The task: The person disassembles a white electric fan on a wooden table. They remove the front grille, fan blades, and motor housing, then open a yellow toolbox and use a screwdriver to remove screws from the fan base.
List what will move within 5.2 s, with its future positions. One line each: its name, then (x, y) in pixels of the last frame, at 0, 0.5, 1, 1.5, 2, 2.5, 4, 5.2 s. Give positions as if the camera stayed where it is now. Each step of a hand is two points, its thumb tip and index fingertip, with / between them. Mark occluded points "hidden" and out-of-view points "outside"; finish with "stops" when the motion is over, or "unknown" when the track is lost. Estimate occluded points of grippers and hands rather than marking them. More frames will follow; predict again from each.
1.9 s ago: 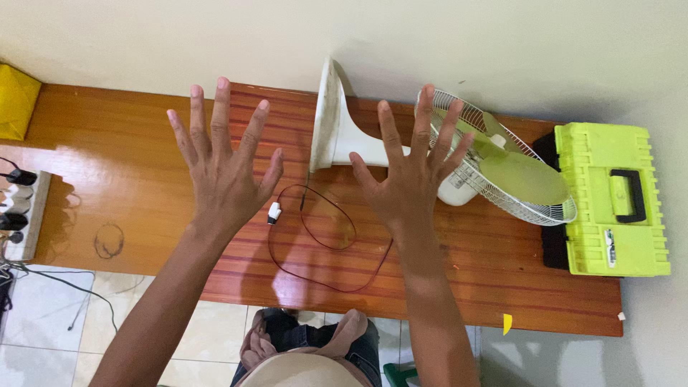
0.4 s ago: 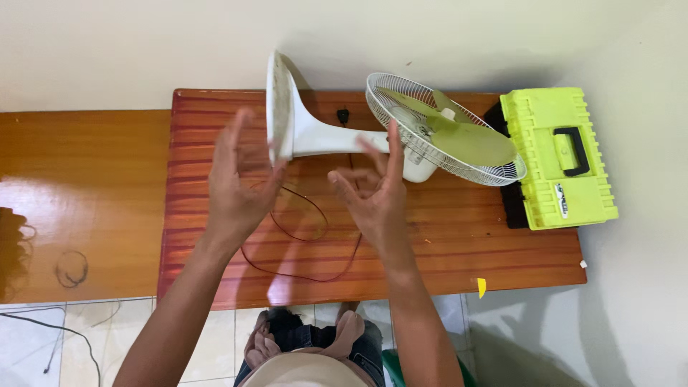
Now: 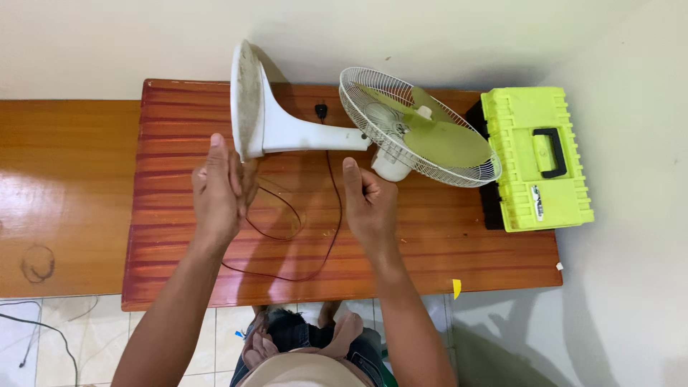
left hand: (214, 142)/(229, 193) (205, 142)/(225, 162) (141, 139)/(143, 107) (146, 150)/(162, 145) (158, 152)/(186, 166) (307, 192)/(275, 142) (116, 174)/(31, 129) (231, 167)/(166, 103)
right hand: (346, 165)/(349, 203) (323, 158)/(332, 140) (267, 157)/(294, 124) (253, 167)/(281, 133) (277, 186)/(313, 147) (323, 208)/(368, 175) (195, 200)/(219, 144) (284, 186)/(313, 142)

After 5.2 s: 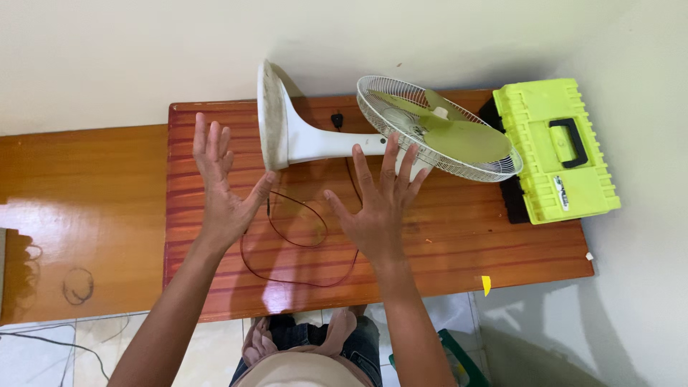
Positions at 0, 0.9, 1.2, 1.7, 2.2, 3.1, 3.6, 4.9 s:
left hand: (276, 178)/(214, 122) (238, 179)/(175, 128) (209, 181)/(138, 134) (194, 212)/(194, 219) (253, 325)/(249, 331) (245, 327)/(230, 338) (254, 293)/(260, 265) (267, 345)/(274, 325)
right hand: (326, 192)/(355, 147) (293, 182)/(312, 132) (260, 179)/(270, 126) (240, 198)/(247, 185) (278, 320)/(294, 324) (315, 307)/(330, 313) (286, 279)/(287, 274) (285, 350)/(288, 341)

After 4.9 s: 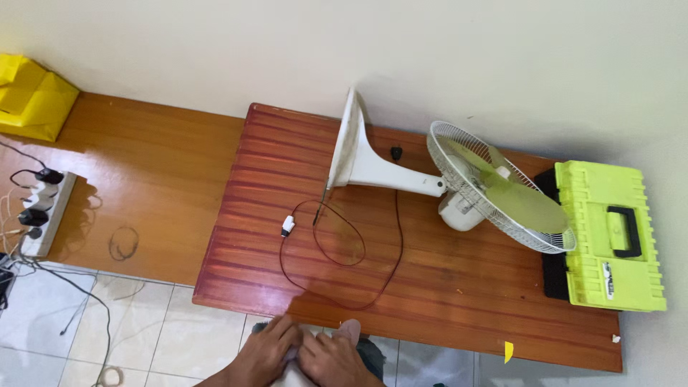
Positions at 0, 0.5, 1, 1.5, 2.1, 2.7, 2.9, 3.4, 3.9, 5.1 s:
left hand: (291, 351)/(302, 334) (286, 357)/(290, 345) (277, 345)/(275, 346) (304, 341)/(275, 344) (290, 339)/(268, 343) (249, 255)/(248, 253) (252, 254)/(252, 249) (251, 257)/(252, 246) (282, 200)/(281, 177) (320, 174)/(311, 178)
right hand: (307, 361)/(312, 353) (315, 368)/(325, 361) (324, 357)/(331, 353) (325, 342)/(339, 345) (359, 335)/(370, 342) (472, 278)/(458, 261) (468, 286)/(456, 269) (467, 281)/(460, 267) (417, 211)/(433, 190) (468, 250)/(476, 244)

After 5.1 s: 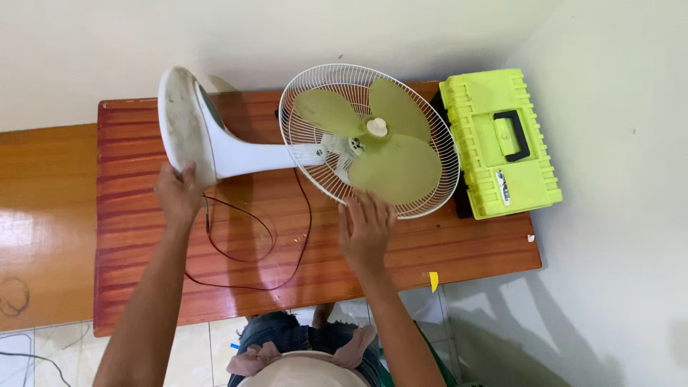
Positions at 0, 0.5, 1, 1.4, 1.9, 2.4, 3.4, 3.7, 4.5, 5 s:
white electric fan with green blades: (333, 148) (324, 162) (329, 166) (317, 168) (250, 170) (238, 182) (238, 175) (233, 180) (228, 173) (226, 175)
left hand: (193, 163)/(186, 169) (198, 198)/(189, 198) (272, 197)/(271, 163) (258, 188)/(261, 163) (200, 197)/(199, 168) (195, 197)/(189, 173) (181, 175)/(189, 166) (182, 171)/(186, 167) (144, 167)/(178, 153) (212, 196)/(193, 174)
right hand: (342, 206)/(349, 198) (312, 220)/(308, 196) (317, 243)/(305, 210) (299, 242)/(290, 214) (243, 242)/(221, 215) (220, 256)/(212, 231) (322, 211)/(329, 188) (312, 209)/(316, 199) (278, 269)/(270, 264) (275, 203)/(282, 186)

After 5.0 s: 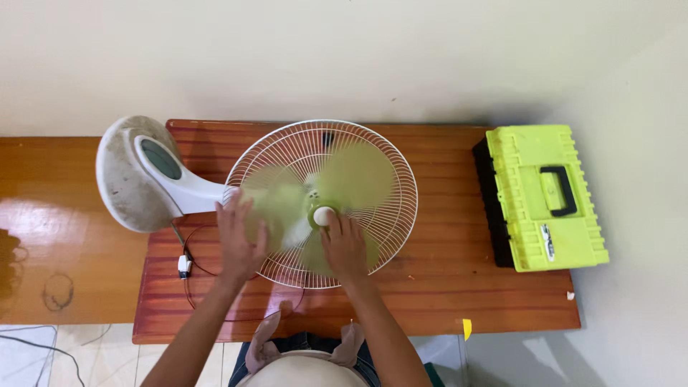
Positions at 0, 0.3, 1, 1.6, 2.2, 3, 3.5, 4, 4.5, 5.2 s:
left hand: (265, 220)/(250, 198) (305, 244)/(298, 218) (146, 177)/(93, 164) (163, 219)/(131, 212) (307, 264)/(326, 241) (278, 254)/(311, 248) (284, 249)/(308, 242) (288, 248)/(307, 241) (321, 277)/(329, 257) (299, 261)/(291, 233)
right hand: (321, 231)/(330, 214) (316, 222)/(335, 222) (315, 221)/(336, 222) (336, 207)/(348, 216) (329, 209)/(348, 214) (327, 214)/(344, 220) (328, 213)/(344, 215) (329, 217)/(349, 212) (332, 206)/(348, 214) (327, 210)/(344, 213)

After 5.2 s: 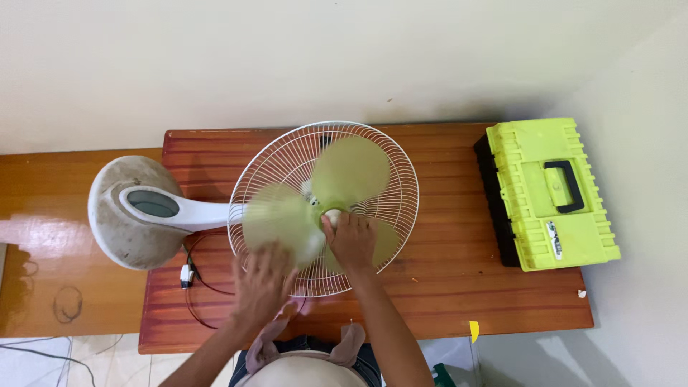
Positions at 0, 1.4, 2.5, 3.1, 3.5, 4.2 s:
left hand: (296, 273)/(286, 245) (283, 259)/(293, 244) (291, 245)/(294, 212) stops
right hand: (322, 220)/(341, 222) (324, 226)/(338, 221) (328, 238)/(325, 222) (326, 234)/(327, 223) (323, 233)/(327, 219) (324, 239)/(325, 223)

